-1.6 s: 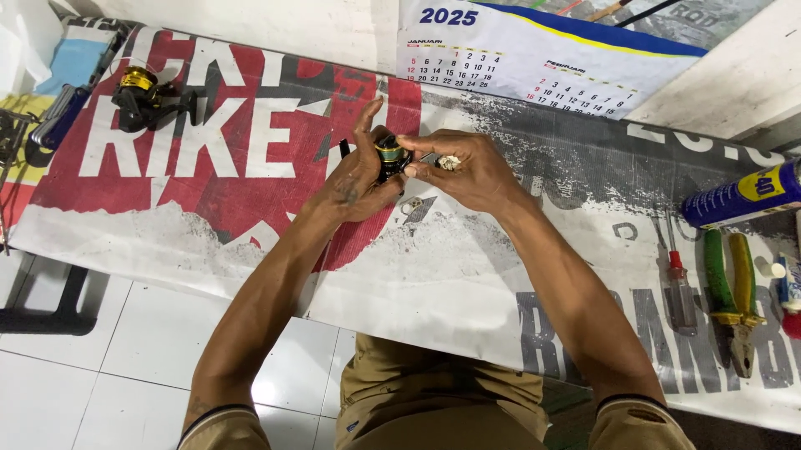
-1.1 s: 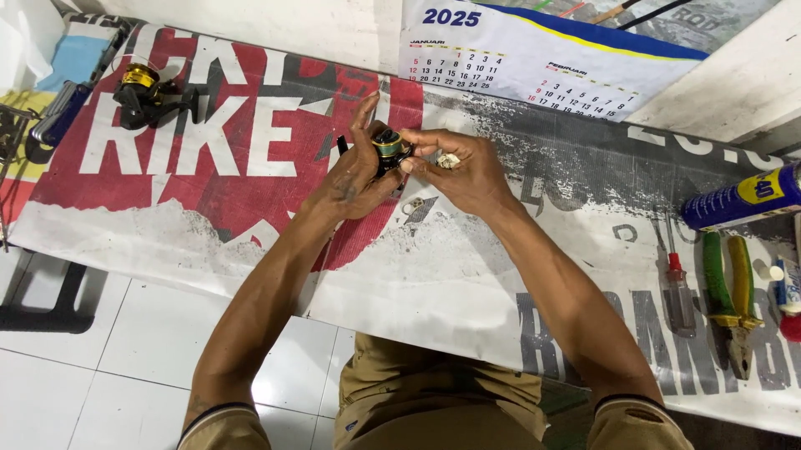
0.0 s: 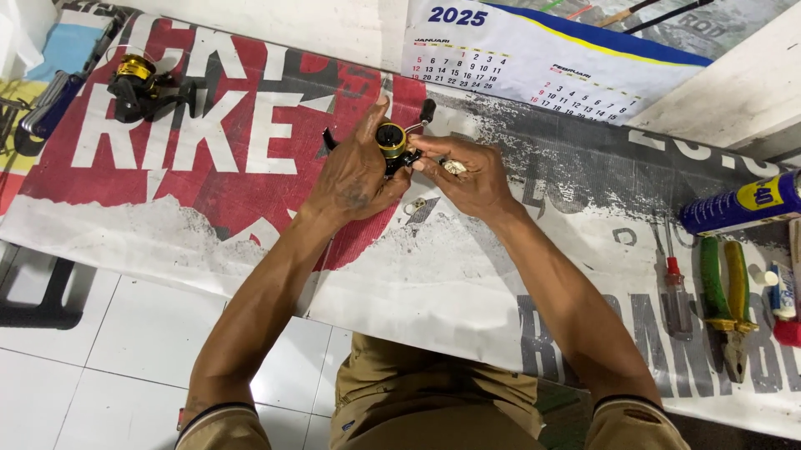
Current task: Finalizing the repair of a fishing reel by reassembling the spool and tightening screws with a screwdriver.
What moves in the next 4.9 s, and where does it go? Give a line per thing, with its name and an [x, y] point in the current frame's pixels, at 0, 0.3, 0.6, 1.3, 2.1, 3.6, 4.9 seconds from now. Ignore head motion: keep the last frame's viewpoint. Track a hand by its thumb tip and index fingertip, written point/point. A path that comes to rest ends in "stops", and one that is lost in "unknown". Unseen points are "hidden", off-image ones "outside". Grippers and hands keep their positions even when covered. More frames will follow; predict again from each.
black spinning reel with green line: [394, 146] [396, 145] [396, 146] [390, 152] [387, 153] [370, 147] [374, 137]
crumpled tissue wad: [454, 166] [455, 168] [453, 164] [443, 155] [437, 142] [423, 154] [435, 148]
left hand: [404, 172]/[384, 100] [400, 162]/[385, 104] [407, 172]/[386, 97] [400, 168]/[381, 98] [389, 159]/[374, 91] [384, 161]/[356, 91] [395, 150]/[360, 89]
right hand: [413, 163]/[410, 136] [413, 164]/[415, 135] [413, 160]/[413, 132] [412, 159]/[402, 131] [393, 160]/[386, 124] [384, 157]/[372, 123] [398, 153]/[388, 125]

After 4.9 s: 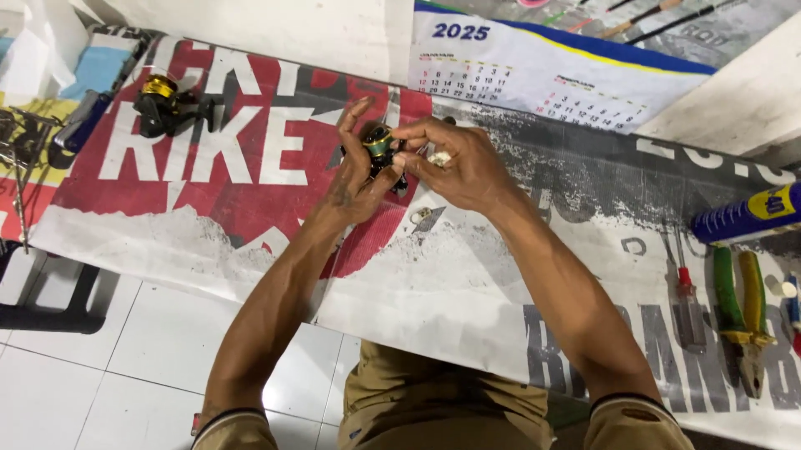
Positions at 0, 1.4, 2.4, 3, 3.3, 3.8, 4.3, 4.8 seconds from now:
crumpled tissue wad: [439, 157] [431, 164] [489, 197] [463, 205] hidden hidden hidden hidden
left hand: [401, 160]/[367, 102] [401, 159]/[367, 105] [379, 149]/[373, 121] [379, 149]/[372, 121] [380, 147]/[373, 120] [377, 143]/[362, 101] [388, 157]/[383, 130] [390, 151]/[387, 123]
right hand: [404, 163]/[393, 136] [401, 163]/[380, 131] [491, 210]/[467, 183] [469, 212]/[450, 180] [465, 207]/[448, 189] [438, 243]/[430, 226] [426, 249]/[417, 231] [424, 243]/[417, 239]

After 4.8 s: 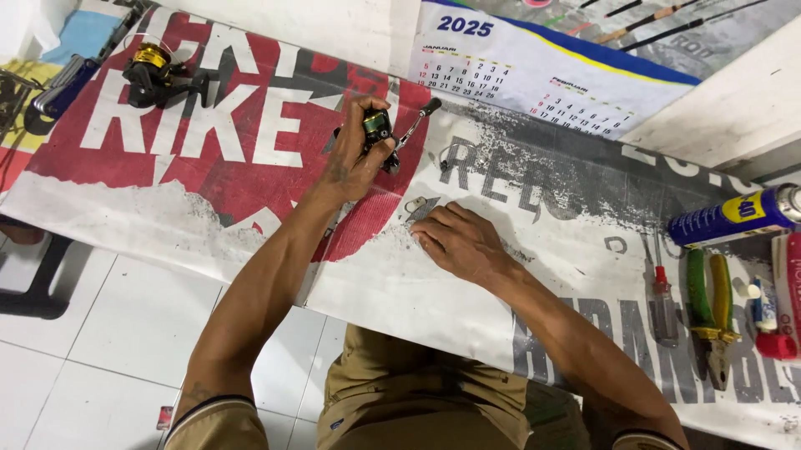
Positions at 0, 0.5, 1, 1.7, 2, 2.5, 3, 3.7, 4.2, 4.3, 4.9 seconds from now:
crumpled tissue wad: hidden [439, 151] [429, 146] [439, 140] [438, 141] [436, 142] [440, 124] [445, 96] [367, 98] [365, 104] [367, 105]
tiny screw: [412, 233] [407, 142] hidden hidden hidden hidden hidden hidden hidden hidden hidden
left hand: [390, 138]/[388, 109] [391, 138]/[383, 106] [393, 141]/[386, 105] [398, 147]/[394, 112] [398, 150]/[390, 115] [392, 143]/[384, 101] [390, 139]/[384, 100] [387, 141]/[379, 105] [390, 148]/[350, 87] [389, 151]/[351, 80] [381, 135]/[369, 104]
right hand: [417, 233]/[410, 229] [414, 146]/[413, 137] [398, 144]/[398, 138] [402, 150]/[409, 138] [402, 146]/[404, 126] [395, 135]/[399, 138] [403, 141]/[403, 142] [436, 99]/[417, 84] [367, 99]/[368, 50] [366, 108]/[360, 58] [406, 83]/[402, 62]

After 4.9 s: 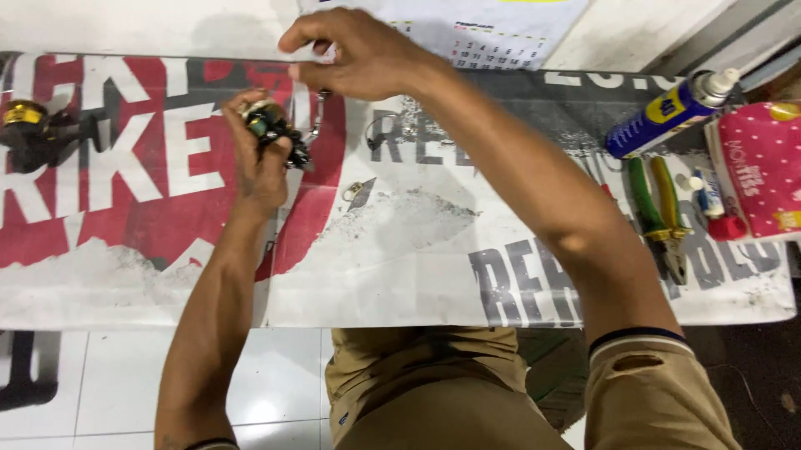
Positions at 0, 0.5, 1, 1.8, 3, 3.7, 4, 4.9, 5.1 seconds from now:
black spinning reel with green line: [274, 130] [285, 117] [300, 135] [290, 125] [298, 129] stops
screwdriver with clear and red handle: [606, 190] [606, 190] [623, 232] [488, 176] [381, 140] [374, 141] [366, 142] [380, 139] [381, 138]
crumpled tissue wad: [259, 105] [272, 107] [284, 109] [269, 105] [283, 110] [264, 109] stops
left hand: [283, 133]/[263, 102] [295, 121]/[278, 92] [304, 133]/[289, 106] [303, 131]/[283, 101] [312, 137]/[292, 104] stops
right hand: [291, 70]/[282, 48] [550, 84]/[550, 56] [605, 189]/[622, 202] [500, 193]/[483, 156] [390, 146]/[380, 126] [377, 152]/[401, 139] [411, 128]/[382, 138] [380, 150]/[405, 131] [385, 152]/[394, 123]

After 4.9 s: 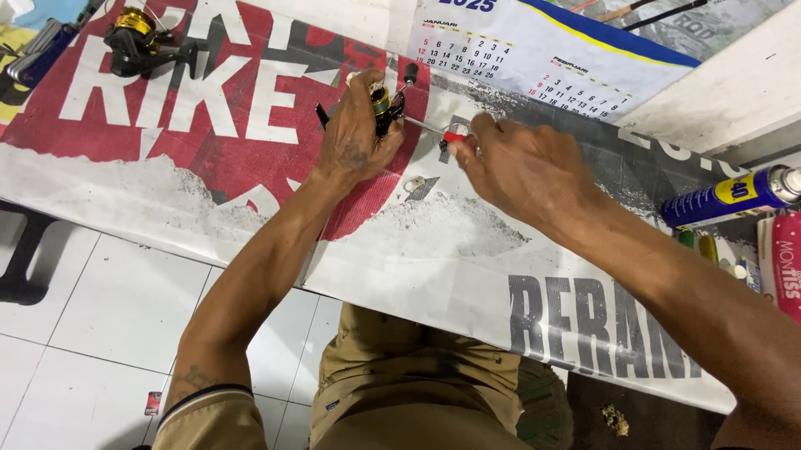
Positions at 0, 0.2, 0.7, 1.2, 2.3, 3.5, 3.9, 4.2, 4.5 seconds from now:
screwdriver with clear and red handle: [457, 139] [459, 138] [462, 132] [462, 137] [459, 134] [459, 134] [463, 128] [400, 176] [347, 188]
crumpled tissue wad: [354, 79] [353, 78] [353, 77] [356, 79] [352, 77] [354, 80] [359, 81] [364, 81] [371, 85]
left hand: [394, 118]/[381, 81] [395, 118]/[380, 81] [395, 116]/[380, 79] [397, 118]/[383, 81] [394, 119]/[378, 80] [394, 121]/[380, 82] [394, 118]/[380, 85] [389, 110]/[355, 64] [398, 114]/[376, 74]
right hand: [459, 148]/[484, 138] [462, 151]/[480, 127] [467, 143]/[495, 136] [456, 153]/[485, 122] [458, 143]/[489, 139] [457, 153]/[487, 122] [461, 138]/[485, 124] [405, 187]/[412, 169] [347, 201]/[364, 177]

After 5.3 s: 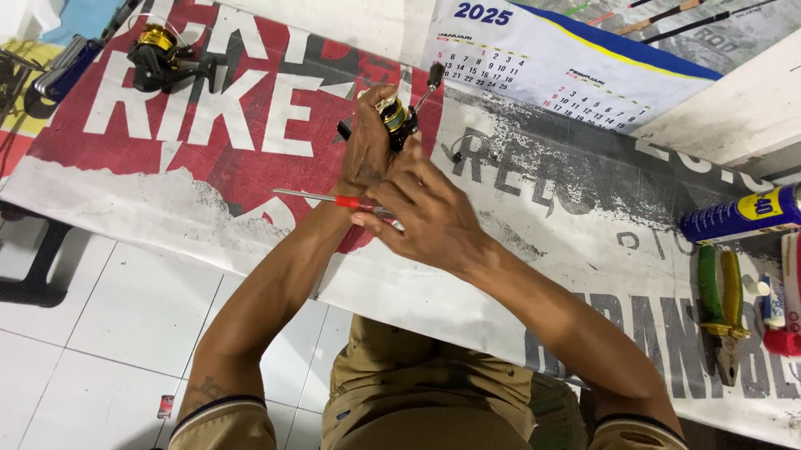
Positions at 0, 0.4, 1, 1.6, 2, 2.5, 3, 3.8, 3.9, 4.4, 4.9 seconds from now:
black spinning reel with green line: [397, 120] [399, 123] [399, 121] [404, 126] [408, 129] [410, 134] [409, 134] [408, 130] [409, 130] stops
screwdriver with clear and red handle: [353, 202] [480, 143] [481, 141] [486, 144] [488, 148] [482, 157] [484, 160] [484, 156] [484, 157] [491, 158] [468, 125]
left hand: [404, 122]/[388, 89] [416, 132]/[397, 99] [412, 134]/[398, 102] [423, 137]/[406, 98] [421, 142]/[399, 94] [424, 145]/[411, 107] [423, 148]/[408, 105] [420, 142]/[406, 107] [421, 142]/[406, 109] [417, 143]/[395, 96] [432, 144]/[414, 107]
right hand: [350, 215]/[364, 188] [482, 152]/[496, 134] [483, 150]/[497, 133] [489, 155]/[502, 134] [491, 158]/[505, 142] [490, 167]/[507, 152] [481, 175]/[518, 160] [483, 165]/[518, 163] [489, 168]/[510, 154] [500, 169]/[514, 150] [450, 157]/[463, 154]

